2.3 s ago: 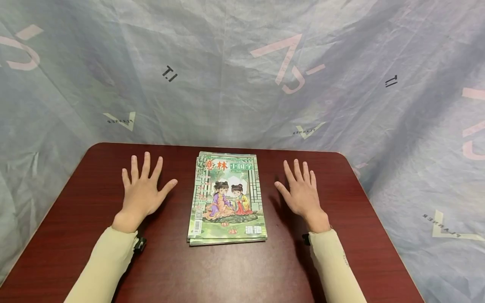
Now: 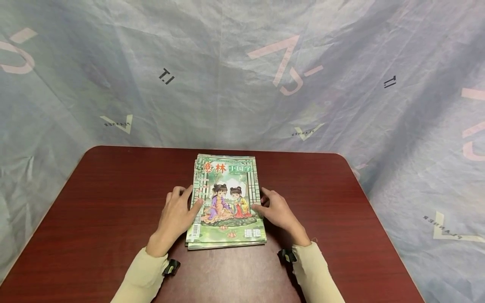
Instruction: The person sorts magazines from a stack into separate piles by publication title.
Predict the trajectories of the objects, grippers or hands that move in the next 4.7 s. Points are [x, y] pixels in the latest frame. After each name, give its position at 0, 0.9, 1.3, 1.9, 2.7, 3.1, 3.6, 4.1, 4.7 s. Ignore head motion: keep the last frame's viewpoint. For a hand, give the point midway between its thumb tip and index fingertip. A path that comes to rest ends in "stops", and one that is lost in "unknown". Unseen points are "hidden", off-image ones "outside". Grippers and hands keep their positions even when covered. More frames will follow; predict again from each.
green magazine with two cartoon girls: [227, 200] [227, 200] [229, 201] [231, 201] [233, 201] [237, 199] [249, 195] [249, 193] [266, 193]
left hand: [197, 193] [197, 194] [199, 196] [200, 196] [200, 199] [204, 197] [216, 192] [216, 192] [236, 195]
right hand: [258, 196] [255, 197] [256, 198] [261, 198] [264, 198] [269, 196] [281, 192] [281, 192] [298, 192]

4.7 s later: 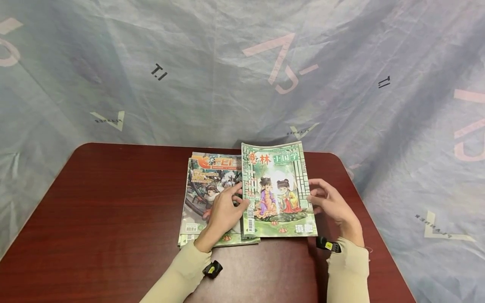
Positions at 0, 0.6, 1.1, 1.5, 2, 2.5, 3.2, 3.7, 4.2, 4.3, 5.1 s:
green magazine with two cartoon girls: [277, 190] [293, 194] [295, 197] stops
left hand: [246, 191] [268, 205] [276, 214] [281, 219] [282, 220] [283, 219] [262, 195] [232, 181] [210, 174] [205, 172] [185, 179]
right hand: [308, 190] [323, 192] [326, 196] [325, 198] [324, 201] [324, 199] [319, 184] [304, 180] [287, 178] [284, 178] [261, 187]

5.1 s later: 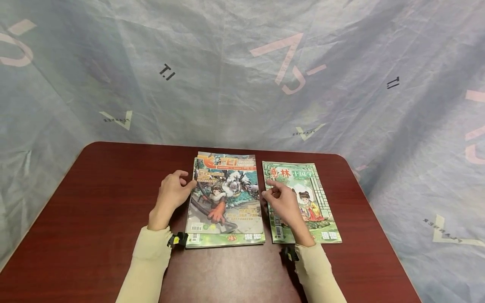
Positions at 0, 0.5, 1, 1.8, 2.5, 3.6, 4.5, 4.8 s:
gray magazine with orange title: [225, 193] [225, 193] [226, 192] [226, 192] [226, 191] [226, 189] [224, 185] [218, 184]
left hand: [191, 179] [193, 186] [195, 189] [197, 187] [197, 188] [197, 186] [194, 181] [189, 181]
right hand: [266, 187] [260, 193] [257, 196] [256, 197] [257, 196] [256, 195] [255, 192] [251, 192]

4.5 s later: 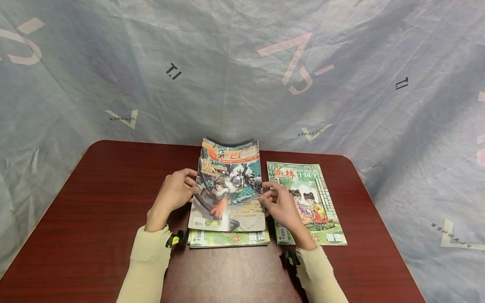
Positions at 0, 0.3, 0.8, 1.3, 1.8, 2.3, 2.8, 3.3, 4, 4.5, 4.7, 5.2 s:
gray magazine with orange title: [229, 185] [224, 185] [209, 184] [192, 184] [177, 184] [159, 187] [153, 193] [151, 198] stops
left hand: [198, 181] [194, 180] [178, 179] [162, 178] [141, 179] [121, 183] [114, 189] [111, 194] [113, 193] [115, 188] [122, 183] [154, 173]
right hand: [260, 192] [256, 192] [240, 193] [225, 192] [209, 190] [190, 192] [183, 196] [182, 200] [182, 206] [183, 203] [189, 199] [222, 188]

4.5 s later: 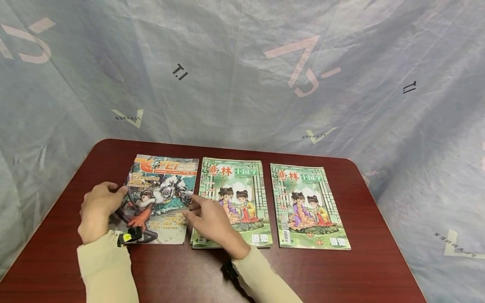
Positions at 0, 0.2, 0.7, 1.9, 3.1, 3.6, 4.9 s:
left hand: [118, 187] [124, 182] [157, 172] [193, 177] [199, 188] [202, 189] [205, 188]
right hand: [186, 203] [192, 200] [225, 189] [264, 187] [262, 200] stops

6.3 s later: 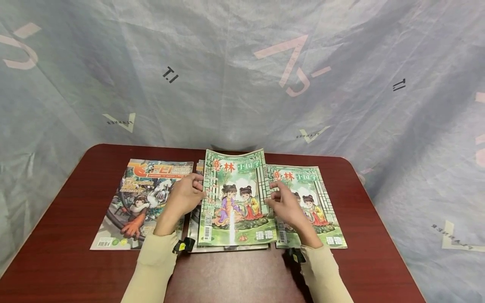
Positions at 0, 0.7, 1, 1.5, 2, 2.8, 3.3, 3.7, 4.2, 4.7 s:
green magazine with two cartoon girls: [236, 199] [253, 192] [264, 191] [282, 194] [295, 197] [311, 200] [311, 204] stops
left hand: [205, 186] [222, 180] [234, 182] [258, 193] [268, 201] [285, 203] [286, 202] [287, 204] [293, 211] [294, 212]
right hand: [267, 194] [283, 188] [293, 187] [307, 189] [319, 191] [338, 196] [337, 197] [338, 204] stops

